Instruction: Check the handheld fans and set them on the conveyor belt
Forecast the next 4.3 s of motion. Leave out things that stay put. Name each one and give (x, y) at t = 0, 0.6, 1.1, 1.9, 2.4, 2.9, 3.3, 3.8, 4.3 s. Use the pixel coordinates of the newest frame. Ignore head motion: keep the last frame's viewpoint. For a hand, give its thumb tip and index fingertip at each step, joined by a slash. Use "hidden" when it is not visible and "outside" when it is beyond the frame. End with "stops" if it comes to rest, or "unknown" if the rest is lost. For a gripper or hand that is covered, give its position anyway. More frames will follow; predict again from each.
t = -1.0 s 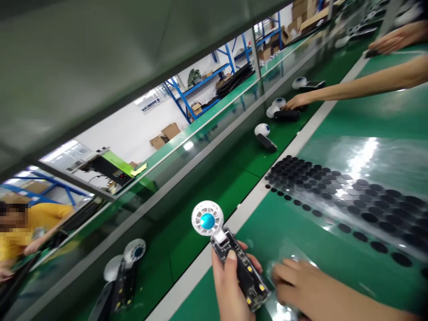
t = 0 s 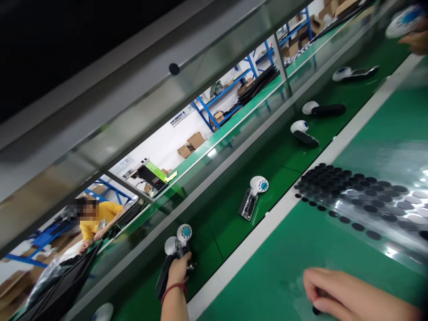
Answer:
handheld fan with white head and black handle: (184, 248) (295, 255) (303, 255) (300, 253) (304, 247) (302, 247) stops
left hand: (186, 249)/(190, 258) (329, 276)/(294, 260) (335, 285)/(299, 262) (328, 281)/(297, 263) (340, 287)/(300, 263) (335, 282)/(298, 264) (337, 283)/(300, 264) (335, 282)/(304, 260) (327, 275)/(296, 263)
right hand: (316, 298)/(323, 309) (309, 254)/(316, 264) (320, 262)/(321, 269) (317, 262)/(319, 271) (313, 248)/(322, 262) (318, 257)/(317, 268) (315, 256)/(315, 271) (319, 257)/(313, 272) (309, 259)/(299, 239)

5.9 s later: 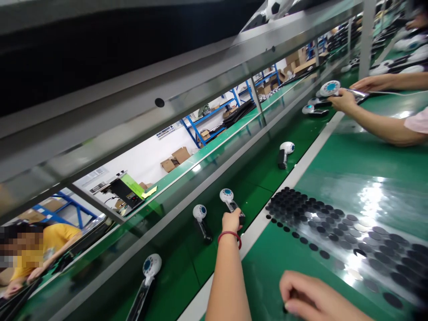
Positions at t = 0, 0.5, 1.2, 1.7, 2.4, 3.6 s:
handheld fan with white head and black handle: (231, 205) (271, 259) (276, 256) (271, 255) (274, 260) (228, 203)
handheld fan with white head and black handle: (145, 285) (145, 285) (145, 285) (145, 285) (145, 285) (199, 234)
left hand: (239, 208)/(240, 210) (293, 286)/(259, 262) (299, 292)/(260, 266) (294, 289)/(259, 267) (296, 300)/(256, 267) (209, 237)/(211, 239)

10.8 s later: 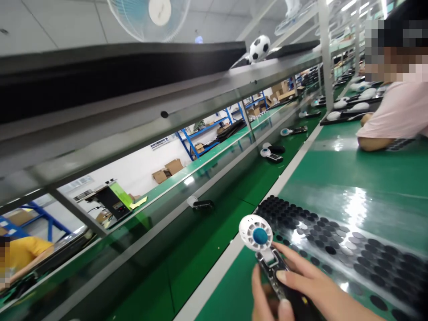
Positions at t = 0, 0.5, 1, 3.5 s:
handheld fan with white head and black handle: (199, 204) (199, 204) (173, 222) (248, 314)
handheld fan with white head and black handle: (271, 263) (229, 186) (270, 164) (270, 164)
right hand: (276, 266)/(263, 242) (219, 192)/(219, 188) (213, 215)/(214, 220) (274, 318)/outside

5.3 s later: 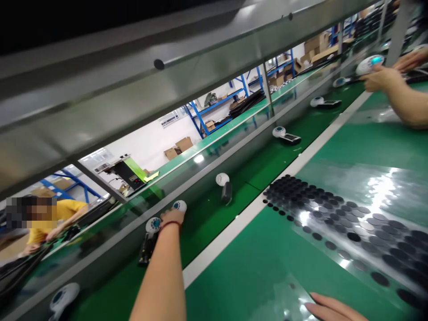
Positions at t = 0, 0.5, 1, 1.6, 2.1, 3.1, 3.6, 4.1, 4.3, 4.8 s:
handheld fan with white head and black handle: hidden (200, 224) (273, 270) (286, 260) (287, 258) (230, 195) (244, 183) stops
handheld fan with white head and black handle: (149, 241) (149, 241) (149, 241) (149, 241) (149, 241) (149, 241) (204, 202) (262, 256) (270, 256) (267, 253)

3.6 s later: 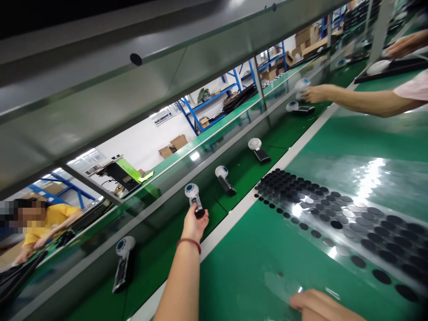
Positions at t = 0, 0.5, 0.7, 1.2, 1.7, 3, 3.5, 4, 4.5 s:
handheld fan with white head and black handle: (195, 200) (245, 248) (251, 249) (249, 245) (249, 246) (222, 199) (223, 180) stops
handheld fan with white head and black handle: (122, 263) (122, 263) (122, 263) (122, 263) (122, 263) (168, 220) (201, 225) (226, 251) (228, 250)
left hand: (199, 204)/(203, 206) (271, 264)/(254, 255) (281, 271)/(250, 251) (286, 274)/(251, 251) (288, 272)/(251, 250) (177, 222)/(174, 222) (213, 227)/(215, 227) (262, 263)/(242, 254) (271, 275)/(241, 252)

